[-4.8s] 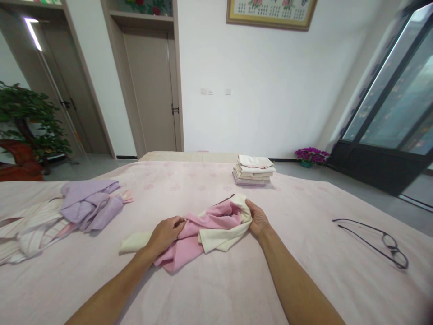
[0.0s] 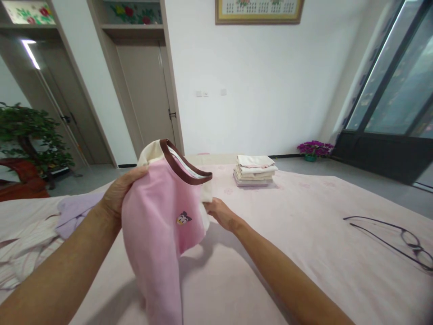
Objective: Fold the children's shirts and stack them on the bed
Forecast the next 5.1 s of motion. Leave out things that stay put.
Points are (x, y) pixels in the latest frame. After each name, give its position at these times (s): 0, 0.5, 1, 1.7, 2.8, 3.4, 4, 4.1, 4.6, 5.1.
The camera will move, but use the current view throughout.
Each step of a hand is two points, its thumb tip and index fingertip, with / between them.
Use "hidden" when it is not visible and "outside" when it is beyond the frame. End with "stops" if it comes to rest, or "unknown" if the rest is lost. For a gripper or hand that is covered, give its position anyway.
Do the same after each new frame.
pink child's shirt with cream sleeves: (164, 221) (179, 229) (196, 247) (204, 245) (206, 249) stops
left hand: (152, 168)/(165, 171) (85, 180)/(93, 176) (164, 197)/(161, 202) (195, 209)/(196, 202) (203, 217)/(203, 206) stops
right hand: (202, 205)/(198, 203) (264, 178)/(253, 175) (244, 189)/(245, 193) (240, 201)/(241, 199) (273, 201)/(274, 198) (282, 206)/(282, 196) (274, 200)/(271, 196) (263, 198)/(262, 198) (249, 197)/(250, 199) (229, 196)/(229, 196)

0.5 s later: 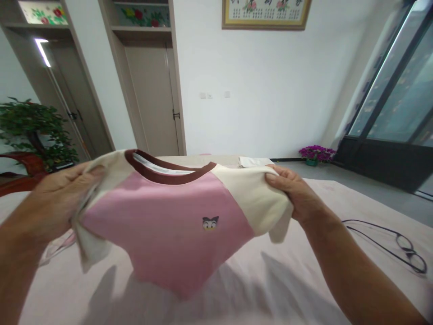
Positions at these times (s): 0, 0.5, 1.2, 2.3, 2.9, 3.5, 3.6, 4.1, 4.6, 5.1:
pink child's shirt with cream sleeves: (184, 221) (198, 241) (205, 241) (207, 244) stops
left hand: (102, 173)/(107, 170) (169, 193)/(166, 198) (197, 206)/(199, 200) (204, 214)/(205, 204) stops
right hand: (264, 176)/(255, 174) (245, 188)/(246, 192) (241, 200)/(242, 198) (273, 202)/(274, 199) (281, 207)/(282, 197) (274, 201)/(271, 197) (264, 199)/(262, 198) (250, 197)/(250, 199) (230, 196)/(230, 196) (229, 192)/(230, 194)

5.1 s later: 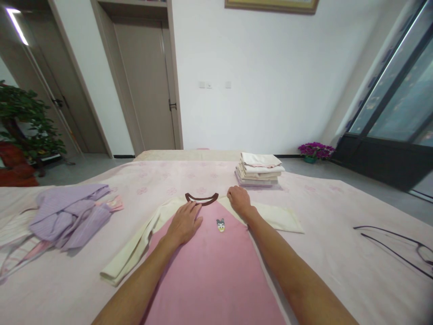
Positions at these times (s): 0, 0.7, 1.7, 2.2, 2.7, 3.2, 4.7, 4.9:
left hand: (201, 217)/(201, 206) (201, 217)/(201, 206) (193, 225)/(196, 216) (110, 219)/(112, 212) (119, 226)/(121, 227) (119, 251)/(117, 255) (98, 204)/(99, 198) (129, 204)/(138, 197)
right hand: (230, 193)/(231, 194) (255, 207)/(257, 197) (267, 203)/(265, 197) stops

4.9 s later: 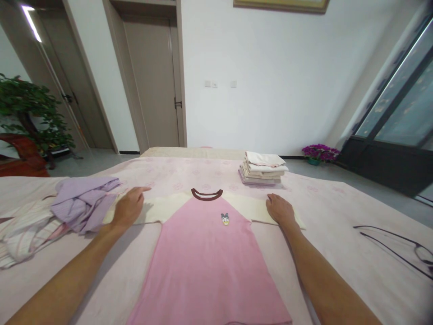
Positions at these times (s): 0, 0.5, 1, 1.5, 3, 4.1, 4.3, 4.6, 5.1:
left hand: (142, 195)/(150, 189) (182, 210)/(180, 198) (200, 205)/(197, 193) (196, 204)/(195, 194) outside (196, 298)/(206, 256) (188, 305)/(199, 263) (177, 280)/(189, 252) (115, 210)/(107, 199)
right hand: (270, 201)/(269, 195) (270, 200)/(269, 196) (270, 201)/(269, 196) (270, 201)/(269, 196) outside/(203, 317) (218, 236)/(216, 217) (223, 229)/(224, 213) (223, 222)/(224, 208) (213, 228)/(214, 213)

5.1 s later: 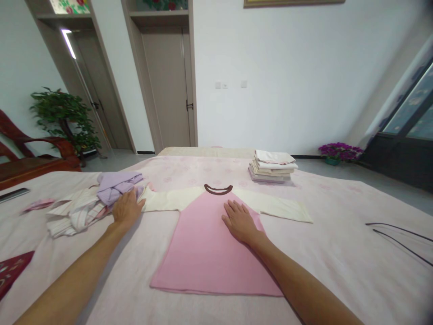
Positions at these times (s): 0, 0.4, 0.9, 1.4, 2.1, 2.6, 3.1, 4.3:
pink child's shirt with cream sleeves: (216, 234) (217, 234) (216, 234) (215, 235) (219, 236) (230, 234) stops
left hand: (143, 198)/(136, 189) (144, 195)/(142, 195) (188, 201)/(188, 202) (188, 218)/(187, 212) (167, 262)/(165, 264) (213, 265)/(210, 268) (208, 195)/(207, 195) (202, 193)/(202, 188)
right hand: (224, 216)/(225, 205) (225, 216)/(224, 206) (218, 214)/(214, 211) (201, 214)/(200, 210) (217, 178)/(217, 177) (233, 169)/(234, 171) (212, 223)/(210, 226) (205, 247)/(209, 248)

